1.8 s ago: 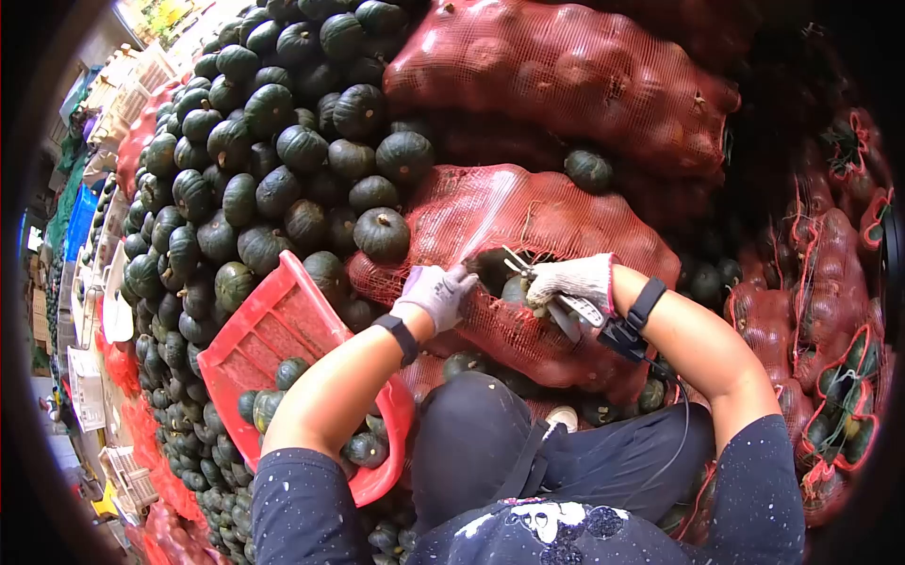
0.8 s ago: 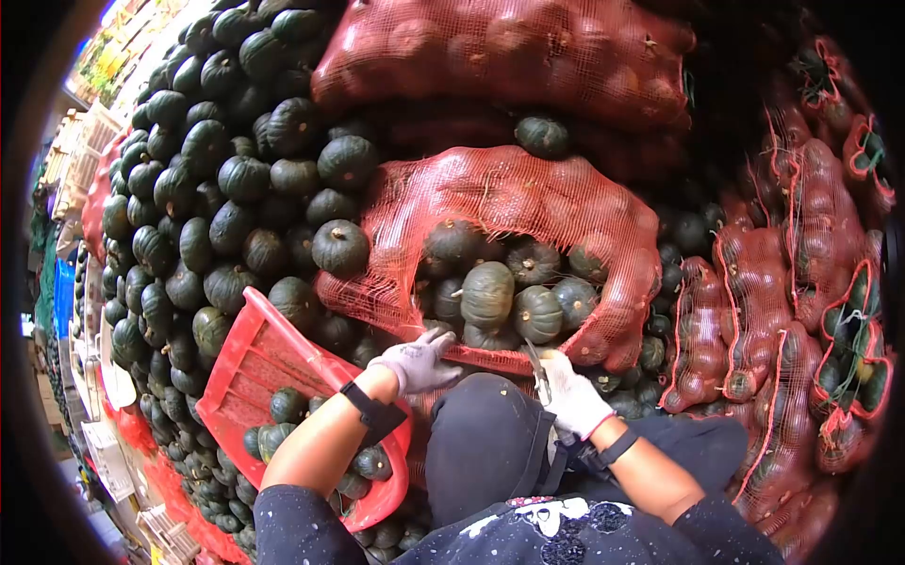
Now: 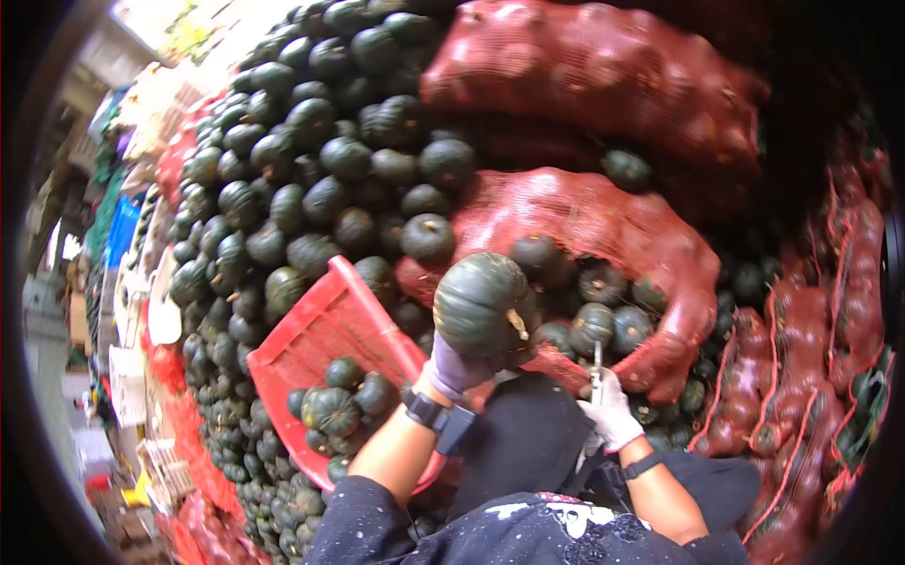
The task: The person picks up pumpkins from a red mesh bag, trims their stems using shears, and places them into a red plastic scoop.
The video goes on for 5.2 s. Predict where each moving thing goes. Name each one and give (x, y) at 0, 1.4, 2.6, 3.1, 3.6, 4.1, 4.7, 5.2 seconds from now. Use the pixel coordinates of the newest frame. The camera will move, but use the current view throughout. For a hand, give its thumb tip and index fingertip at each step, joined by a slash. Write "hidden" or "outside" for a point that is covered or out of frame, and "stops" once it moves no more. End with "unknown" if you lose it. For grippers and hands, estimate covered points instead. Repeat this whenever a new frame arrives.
metal pruning shears: (597, 373) (711, 284) hidden (753, 327) (767, 392) (760, 346) (759, 368) (735, 364)
green pumpkin: (482, 304) (676, 296) hidden hidden hidden hidden hidden hidden
green pumpkin: (593, 328) (593, 328) (593, 328) (593, 328) (596, 327) (521, 320) hidden hidden
green pumpkin: (536, 260) (536, 260) (536, 260) (536, 260) (536, 260) (536, 260) (541, 247) (428, 314)
left hand: (459, 291)/(515, 289) (667, 371)/(669, 229) (195, 403)/(206, 392) (437, 275)/(440, 261) (587, 283)/(593, 315) (504, 313)/(515, 272) (541, 276)/(541, 230) (382, 300)/(439, 271)
right hand: (577, 402)/(594, 371) (693, 291)/(693, 271) (526, 290)/(521, 246) (755, 339)/(754, 304) (755, 402)/(765, 371) (749, 361)/(754, 324) (739, 385)/(754, 350) (712, 393)/(727, 346)

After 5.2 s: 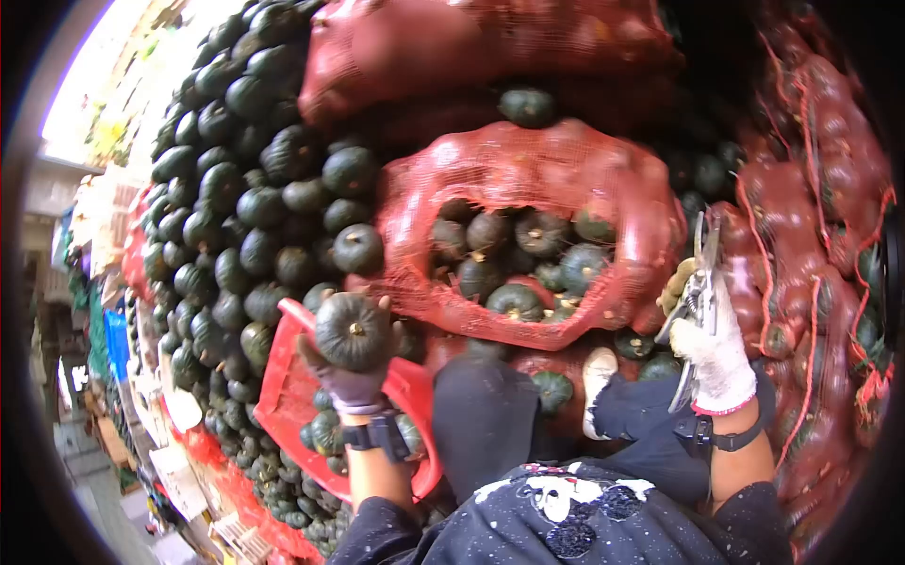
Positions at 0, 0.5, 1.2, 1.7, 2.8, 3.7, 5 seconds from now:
metal pruning shears: (700, 285) (514, 356) (727, 296) (727, 290) (667, 297) hidden (773, 317)
green pumpkin: (353, 332) (466, 344) hidden hidden hidden hidden hidden
green pumpkin: (447, 240) (447, 240) (457, 218) (345, 355) hidden hidden hidden
green pumpkin: (479, 277) (479, 277) (479, 277) (479, 277) (404, 318) hidden hidden
left hand: (307, 335)/(352, 288) (412, 328)/(456, 293) (498, 245)/(470, 218) (360, 371)/(339, 325) (372, 318)/(400, 273) (217, 487)/(226, 485) (565, 212)/(569, 193)
right hand: (679, 325)/(685, 266) (531, 382)/(525, 353) (706, 325)/(713, 273) (704, 320)/(711, 269) (660, 333)/(655, 266) (495, 273)/(487, 233) (764, 334)/(768, 292)

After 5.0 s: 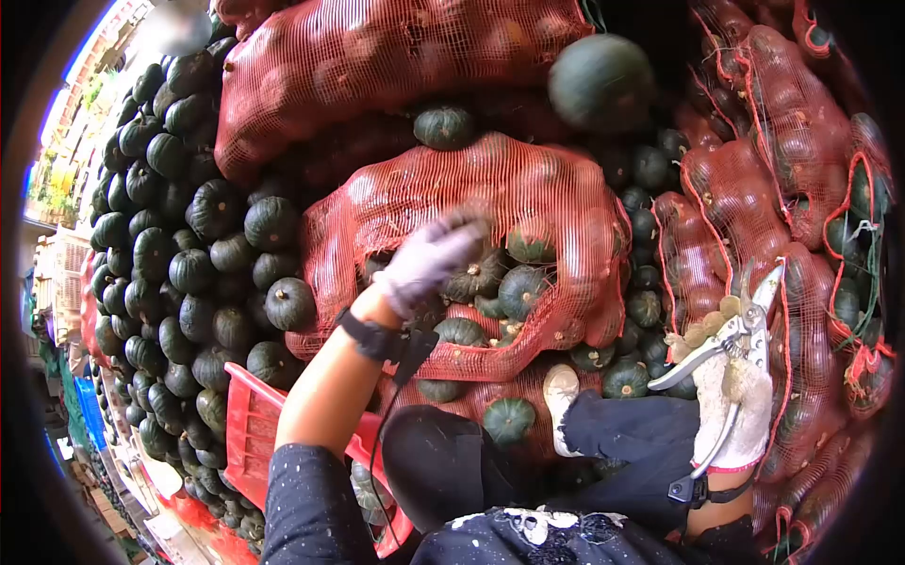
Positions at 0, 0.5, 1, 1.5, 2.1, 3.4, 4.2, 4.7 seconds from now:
metal pruning shears: (742, 329) (751, 350) (741, 356) (554, 311) (390, 368) (590, 297) (727, 247) (744, 289)
green pumpkin: (477, 274) (507, 251) hidden hidden hidden hidden hidden hidden
green pumpkin: (525, 291) (527, 290) (529, 289) (312, 343) (317, 411) hidden hidden hidden
green pumpkin: hidden hidden hidden hidden hidden (431, 317) (292, 456) hidden
left hand: (488, 245)/(493, 220) (503, 238)/(528, 227) (538, 310)/(518, 273) (242, 366)/(321, 300) (271, 426)/(295, 368) (351, 319)/(401, 267) (302, 440)/(283, 412) (505, 298)/(506, 277)
right hand: (734, 353)/(733, 299) (736, 365)/(748, 318) (722, 388)/(732, 336) (549, 364)/(537, 305) (412, 427)/(391, 394) (576, 328)/(568, 263) (761, 231)/(733, 204) (738, 319)/(722, 264)

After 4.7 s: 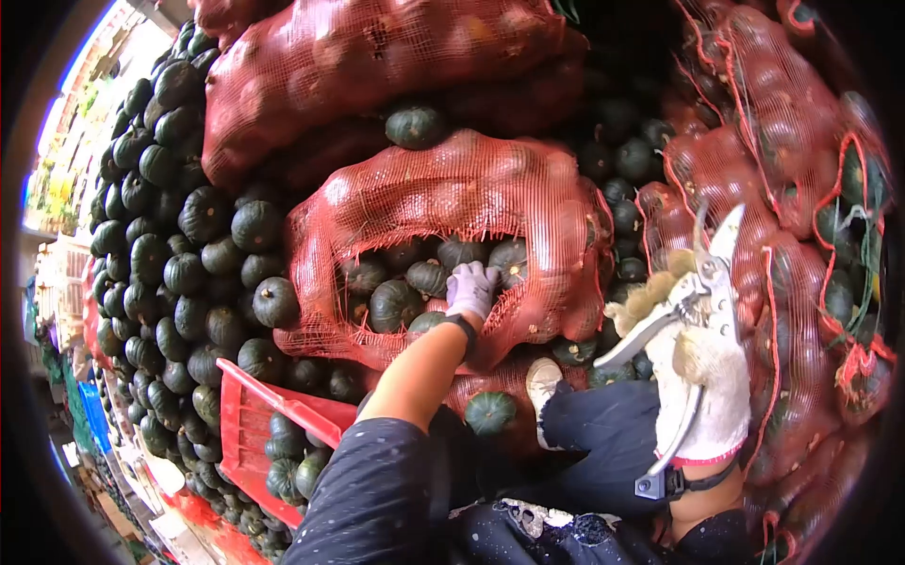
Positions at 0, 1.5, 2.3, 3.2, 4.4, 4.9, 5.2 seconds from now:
metal pruning shears: (703, 284) (560, 296) (635, 273) (617, 311) (634, 271) (691, 302) (689, 275)
green pumpkin: hidden (394, 317) (262, 430) hidden hidden hidden hidden
green pumpkin: (394, 305) (394, 305) (394, 305) (399, 276) hidden hidden hidden
green pumpkin: hidden hidden hidden hidden (385, 312) (405, 292) (557, 106)
left hand: (483, 292)/(484, 272) (324, 305)/(396, 259) (265, 439)/(262, 399) (354, 248)/(411, 253) (340, 303)/(351, 278) (407, 315)/(398, 265) (468, 185)/(470, 130)
right hand: (692, 317)/(680, 256) (540, 333)/(543, 267) (616, 300)/(618, 243) (567, 376)/(595, 286) (618, 311)/(609, 253) (668, 337)/(672, 276) (651, 310)/(668, 254)

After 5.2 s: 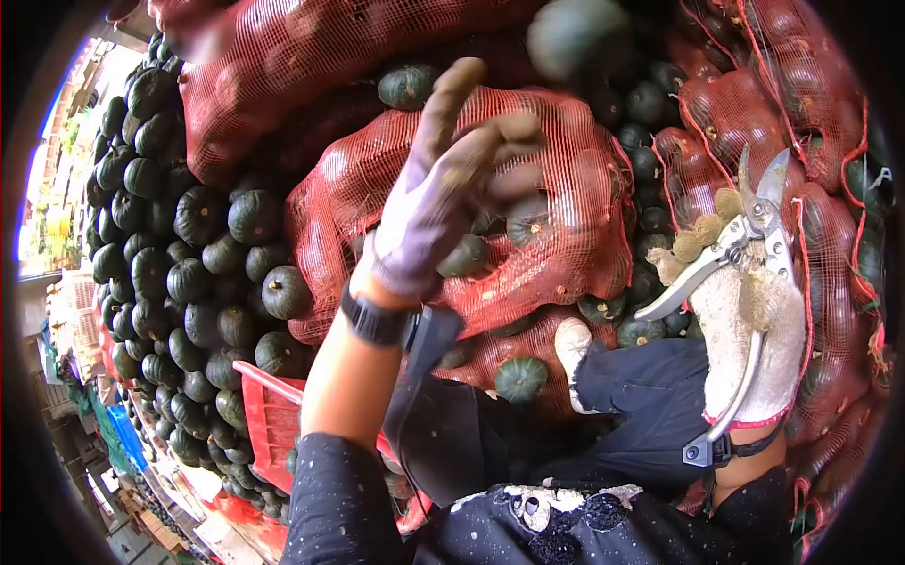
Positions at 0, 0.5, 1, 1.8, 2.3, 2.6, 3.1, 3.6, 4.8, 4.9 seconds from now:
metal pruning shears: (745, 234) (738, 257) (550, 313) (742, 221) (758, 251) (713, 234) (791, 253) (780, 255) (564, 318) (510, 328)
green pumpkin: (464, 256) (465, 252) (505, 298) hidden hidden hidden hidden hidden hidden hidden
scarred green pumpkin: hidden hidden (413, 278) (413, 278) (485, 228) (384, 315) hidden hidden hidden hidden
green pumpkin with yellow mark: hidden hidden hidden hidden hidden hidden hidden (496, 251) (449, 303) (447, 300)
left hand: (485, 137)/(476, 75) (469, 260)/(464, 237) (468, 278)/(484, 250) (376, 344)/(380, 343) (468, 213)/(478, 198) (379, 301)/(424, 264) (504, 241)/(502, 238) (497, 274)/(497, 230) (375, 278)/(429, 240) (377, 282)/(424, 238)
right hand: (709, 276)/(717, 208) (705, 313)/(707, 233) (575, 335)/(572, 294) (714, 267)/(712, 200) (741, 294)/(728, 221) (706, 275)/(678, 204) (774, 293)/(754, 256) (731, 330)/(726, 289) (540, 353)/(554, 266) (531, 364)/(515, 298)

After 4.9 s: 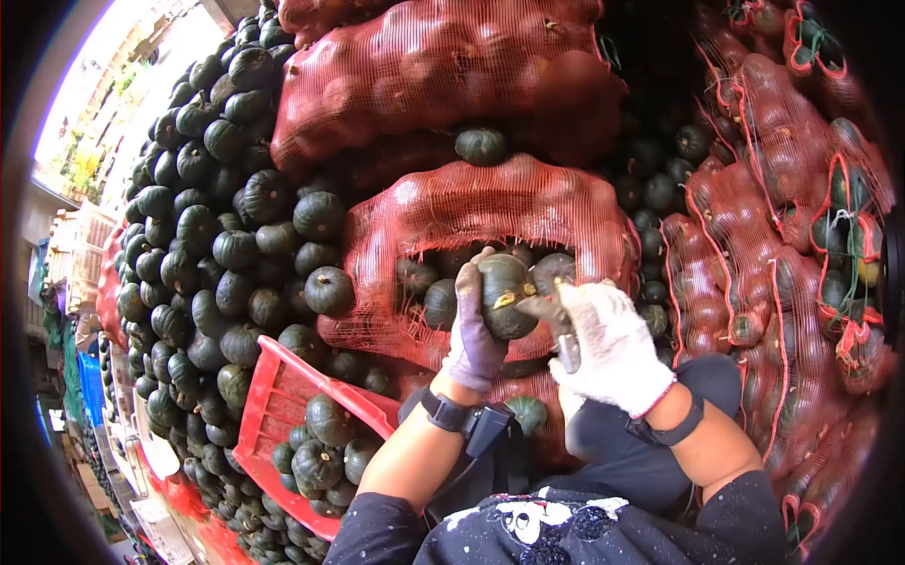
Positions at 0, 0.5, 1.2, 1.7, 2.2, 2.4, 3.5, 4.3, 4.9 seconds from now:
metal pruning shears: (553, 316) (551, 311) (547, 308) (537, 315) (535, 314) (545, 305) (676, 259) (606, 286) (549, 302)
green pumpkin with yellow mark: (506, 295) (519, 306) (522, 311) (509, 301) (505, 294) (525, 310) hidden hidden hidden
green pumpkin: (441, 304) (441, 304) (441, 304) (441, 304) (441, 304) (441, 304) (441, 304) (449, 281) (407, 377)
left hand: (461, 268)/(495, 250) (491, 278)/(505, 259) (495, 273)/(518, 260) (477, 267)/(503, 263) (469, 261)/(507, 255) (500, 269)/(530, 262) (472, 258)/(481, 247) (398, 251)/(461, 231) (365, 372)/(402, 330)
right hand: (561, 355)/(564, 287) (550, 346)/(550, 297) (554, 352)/(557, 310) (551, 338)/(552, 296) (551, 340)/(550, 299) (557, 336)/(560, 298) (647, 313)/(660, 241) (605, 319)/(607, 262) (545, 353)/(539, 313)

